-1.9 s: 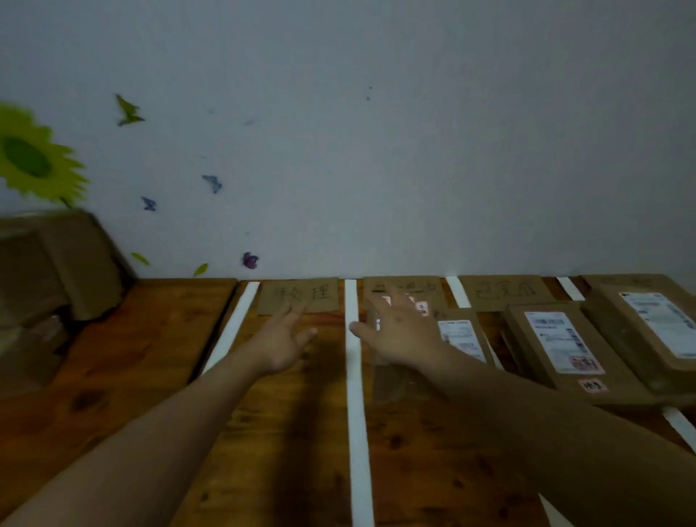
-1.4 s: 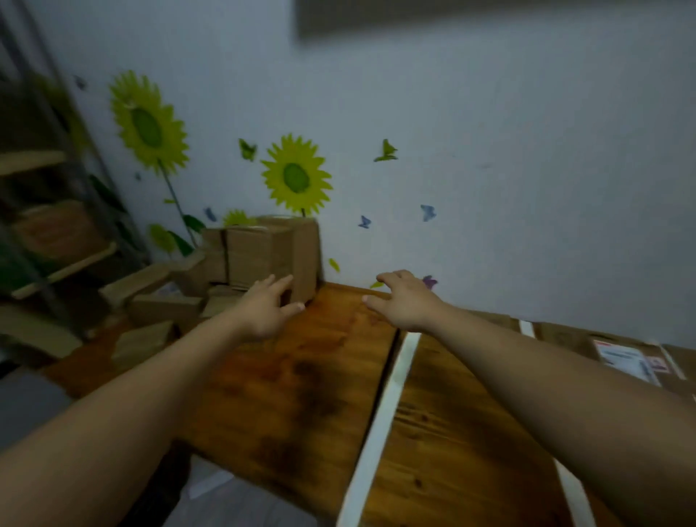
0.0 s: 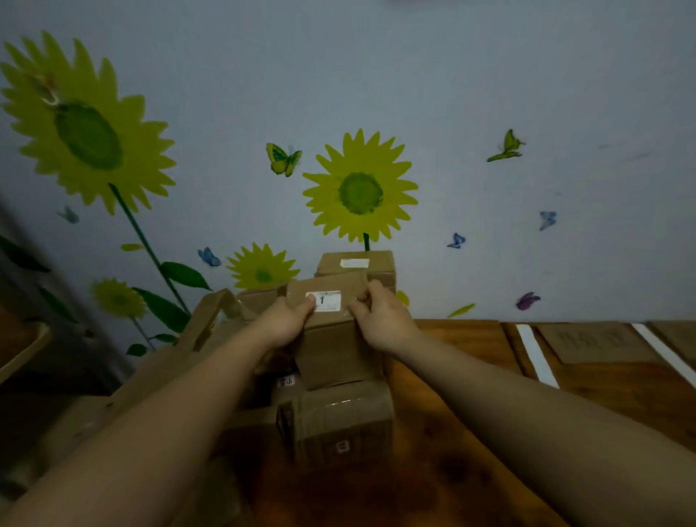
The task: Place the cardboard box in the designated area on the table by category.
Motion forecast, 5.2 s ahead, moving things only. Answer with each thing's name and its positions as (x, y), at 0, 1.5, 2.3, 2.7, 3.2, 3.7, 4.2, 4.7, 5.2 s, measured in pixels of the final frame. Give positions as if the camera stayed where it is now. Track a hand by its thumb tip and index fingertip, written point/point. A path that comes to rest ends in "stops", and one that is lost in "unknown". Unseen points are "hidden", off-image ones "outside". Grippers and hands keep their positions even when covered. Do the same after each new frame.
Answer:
small cardboard box with blue-lettered sticker: (331, 326) outside outside (686, 424) (685, 426) (667, 422) (624, 402) stops
left hand: (314, 293)/(302, 298) outside/(690, 481) outside/(672, 342) outside/(647, 382) outside/(661, 403) (691, 442)/(651, 394) (624, 418)/(595, 378) (572, 391)/(524, 353) (303, 398)/(258, 352)
right hand: (351, 299)/(360, 299) outside outside outside outside outside (695, 432)/(674, 400) (630, 389)/(611, 357) (405, 369)/(408, 328)

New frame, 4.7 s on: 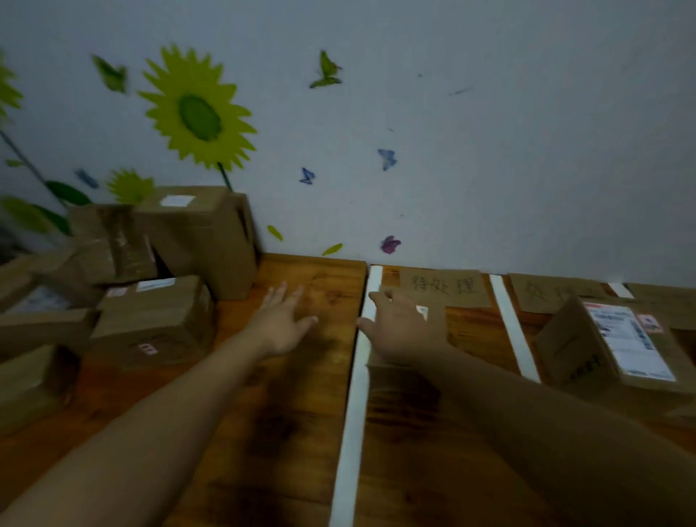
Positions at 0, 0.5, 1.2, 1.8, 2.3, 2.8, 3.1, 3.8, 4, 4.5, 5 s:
large long cardboard box with blue-lettered sticker: (198, 241) (198, 241) (204, 237) (209, 243) (169, 213) (142, 230) (248, 353) (491, 484) (499, 414) (515, 368) (504, 380)
left hand: (316, 314)/(298, 280) (12, 288)/outside (136, 208)/(127, 192) (139, 202)/(149, 208) (61, 267)/(79, 227) outside/(18, 243) (79, 413)/(109, 327) (451, 491)/(437, 454) (470, 406)/(463, 394) (478, 340)/(478, 365) (430, 389)/(430, 342)
right hand: (357, 315)/(372, 290) (107, 273)/(151, 243) (168, 218)/(194, 201) (172, 229)/(215, 204) (102, 266)/(163, 221) (47, 350)/(119, 283) (145, 492)/(242, 419) outside/(577, 499) outside/(520, 436) (540, 444)/(544, 380) (527, 444)/(523, 387)

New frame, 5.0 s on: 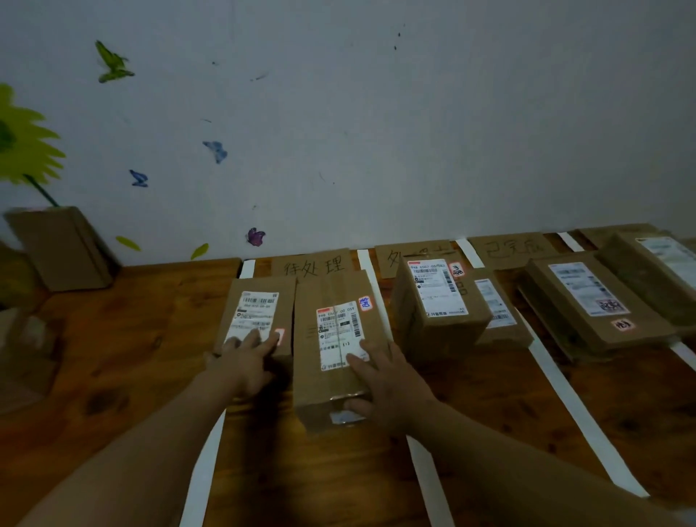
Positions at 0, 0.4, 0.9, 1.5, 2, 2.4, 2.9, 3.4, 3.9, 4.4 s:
taped cardboard box with blue-cornered label: (22, 364) (22, 364) (22, 364) (22, 364) outside (2, 380) outside outside outside outside
left hand: (275, 370)/(277, 326) (275, 376)/(273, 330) (121, 379)/(102, 327) outside outside outside outside outside outside outside
right hand: (343, 399)/(348, 348) (336, 393)/(343, 345) (186, 363)/(214, 304) outside outside outside outside outside outside outside

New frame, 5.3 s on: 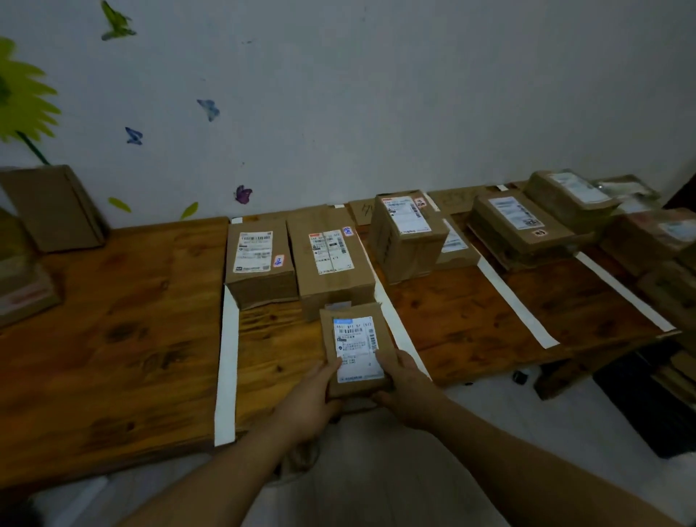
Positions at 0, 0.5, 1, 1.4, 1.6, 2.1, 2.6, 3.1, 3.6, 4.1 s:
taped cardboard box with blue-cornered label: (358, 349) (368, 339) stops
flat cardboard box with white label: outside outside outside outside outside outside outside outside outside (49, 345)
left hand: (343, 396)/(341, 346) (319, 363)/(296, 322) outside outside outside outside outside outside outside outside
right hand: (371, 391)/(376, 344) (356, 350)/(361, 308) (75, 366)/(107, 315) outside outside outside outside outside outside/(2, 283) (23, 351)/(113, 282)

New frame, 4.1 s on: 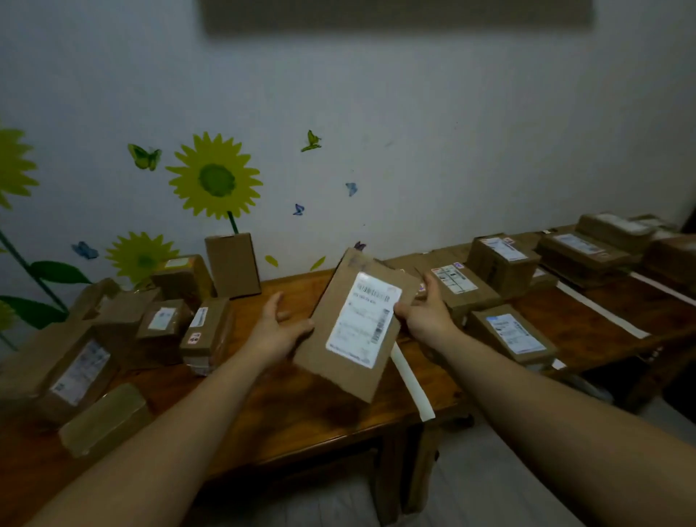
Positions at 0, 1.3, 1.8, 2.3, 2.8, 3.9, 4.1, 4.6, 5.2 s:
flat cardboard box with white label: (357, 324) (457, 371) (437, 357) (433, 353) stops
narrow cardboard box with red-printed tape: (207, 336) (207, 336) (207, 336) (207, 336) (207, 336) (220, 348) (231, 366) (242, 282) (314, 219)
left hand: (313, 319)/(285, 295) (469, 406)/(441, 369) (438, 386)/(422, 360) (318, 364)/(288, 340) (159, 375)/(130, 355) (213, 363)/(210, 344) (222, 393)/(218, 360) (213, 302)/(216, 295) (298, 255)/(277, 228)
right hand: (392, 309)/(422, 272) (487, 399)/(474, 369) (471, 391)/(453, 361) (367, 346)/(364, 326) (223, 355)/(227, 326) (220, 359)/(228, 339) (225, 389)/(236, 360) (209, 352)/(251, 277) (317, 281)/(342, 221)

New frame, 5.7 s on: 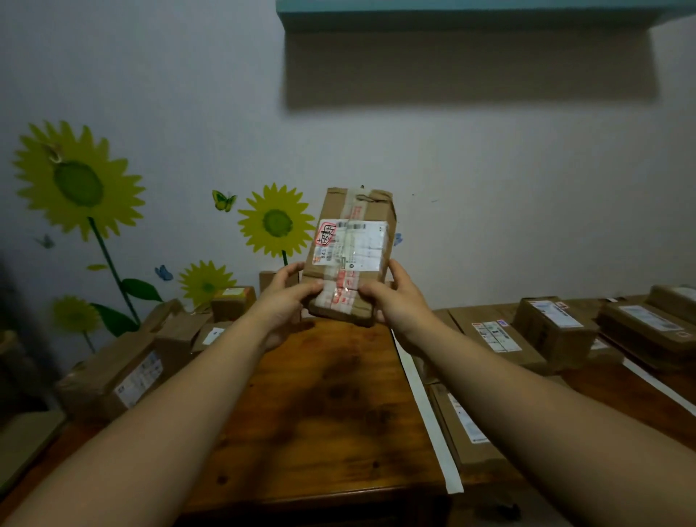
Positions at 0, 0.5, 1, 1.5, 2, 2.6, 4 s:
narrow cardboard box with red-printed tape: (350, 254) (344, 288) (463, 413) (620, 400) (673, 360) (653, 320) (635, 314)
left hand: (323, 286)/(314, 266) (300, 281)/(290, 281) (421, 390)/(414, 373) (594, 384)/(551, 363) (678, 363)/(628, 327) (623, 313)/(605, 303) (551, 284)/(524, 268)
right hand: (358, 289)/(368, 262) (376, 289)/(393, 273) (485, 443)/(531, 390) (662, 467)/(691, 402) outside (667, 350)/(657, 317) (567, 278)/(553, 259)

